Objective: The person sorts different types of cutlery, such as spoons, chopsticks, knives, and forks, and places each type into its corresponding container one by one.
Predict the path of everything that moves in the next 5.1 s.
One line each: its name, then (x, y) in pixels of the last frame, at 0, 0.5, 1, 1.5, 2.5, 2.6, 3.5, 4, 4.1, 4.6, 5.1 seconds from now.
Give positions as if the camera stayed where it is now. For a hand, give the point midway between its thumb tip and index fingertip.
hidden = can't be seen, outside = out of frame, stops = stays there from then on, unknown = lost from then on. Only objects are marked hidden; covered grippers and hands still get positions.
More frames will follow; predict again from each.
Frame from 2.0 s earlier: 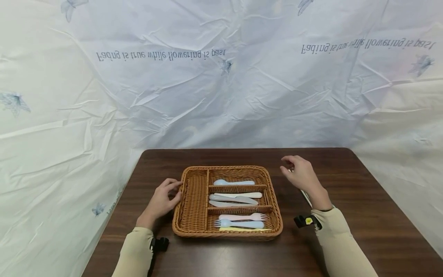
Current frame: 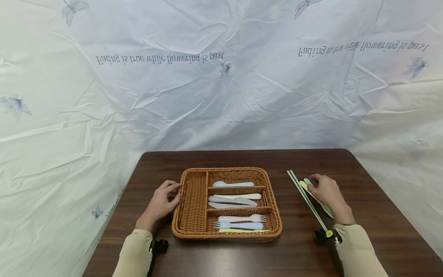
pale green plastic spoon: (318, 196) (318, 196) (319, 198) (319, 198) (316, 193) (314, 192) (295, 177) (277, 171) (274, 170) (262, 169) (252, 170)
right hand: (312, 183) (315, 187) (316, 191) (316, 191) (314, 188) (312, 186) (292, 173) (274, 169) (271, 169) (259, 168) (250, 168)

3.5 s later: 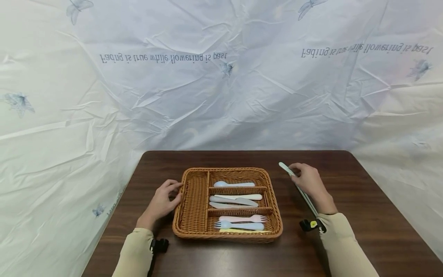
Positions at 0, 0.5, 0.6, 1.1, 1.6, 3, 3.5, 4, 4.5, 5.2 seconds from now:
pale green plastic spoon: (296, 178) (279, 172) (276, 171) (263, 169) (254, 170) (236, 183) stops
right hand: (294, 174) (276, 170) (273, 170) (261, 168) (251, 169) (238, 170) (254, 166) (267, 165) (278, 165) (291, 170)

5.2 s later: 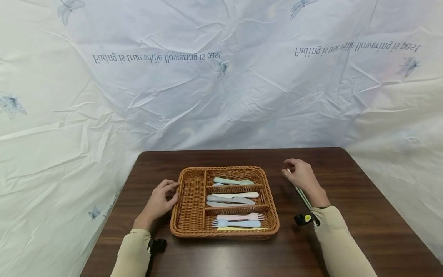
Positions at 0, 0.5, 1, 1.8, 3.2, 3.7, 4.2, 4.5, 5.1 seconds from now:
yellow plastic spoon: hidden hidden hidden (314, 197) (309, 187) (297, 175) (284, 166) (273, 164) (258, 164)
right hand: (286, 168) (294, 172) (299, 176) (304, 183) (298, 175) (286, 166) (272, 159) (262, 158) (244, 159)

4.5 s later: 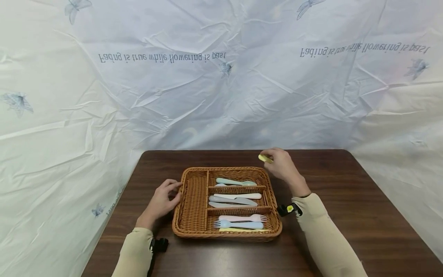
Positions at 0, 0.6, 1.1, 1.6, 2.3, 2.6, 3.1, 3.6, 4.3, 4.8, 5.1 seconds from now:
yellow plastic spoon: (277, 165) (261, 165) (248, 167) (239, 180) stops
right hand: (265, 159) (248, 160) (233, 165) (235, 165) (252, 161) (261, 162) (275, 164) (287, 169) (297, 177) (300, 184) (301, 186)

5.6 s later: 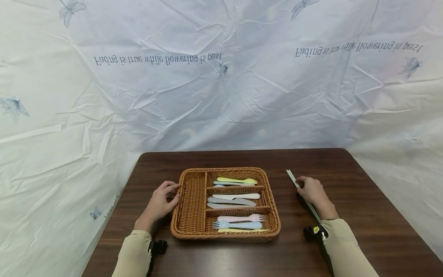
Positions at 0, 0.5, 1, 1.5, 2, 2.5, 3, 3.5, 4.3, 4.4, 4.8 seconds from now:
pale green chopstick: (307, 199) (307, 199) (306, 198) (297, 190) (286, 185) (274, 179) (259, 174) (245, 174) (211, 177) (206, 178) (197, 180)
right hand: (301, 187) (301, 186) (299, 184) (293, 175) (282, 168) (270, 161) (254, 157) (239, 158) (207, 159) (204, 160) (198, 161)

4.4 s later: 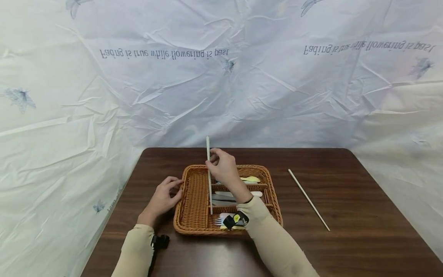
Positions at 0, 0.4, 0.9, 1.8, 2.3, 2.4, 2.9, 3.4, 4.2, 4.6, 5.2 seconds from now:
pale green chopstick: (210, 175) (200, 177) (202, 188) stops
right hand: (208, 157) (202, 158) (201, 160) (228, 153) (248, 155) (251, 155) (269, 160) (286, 168) (298, 180) stops

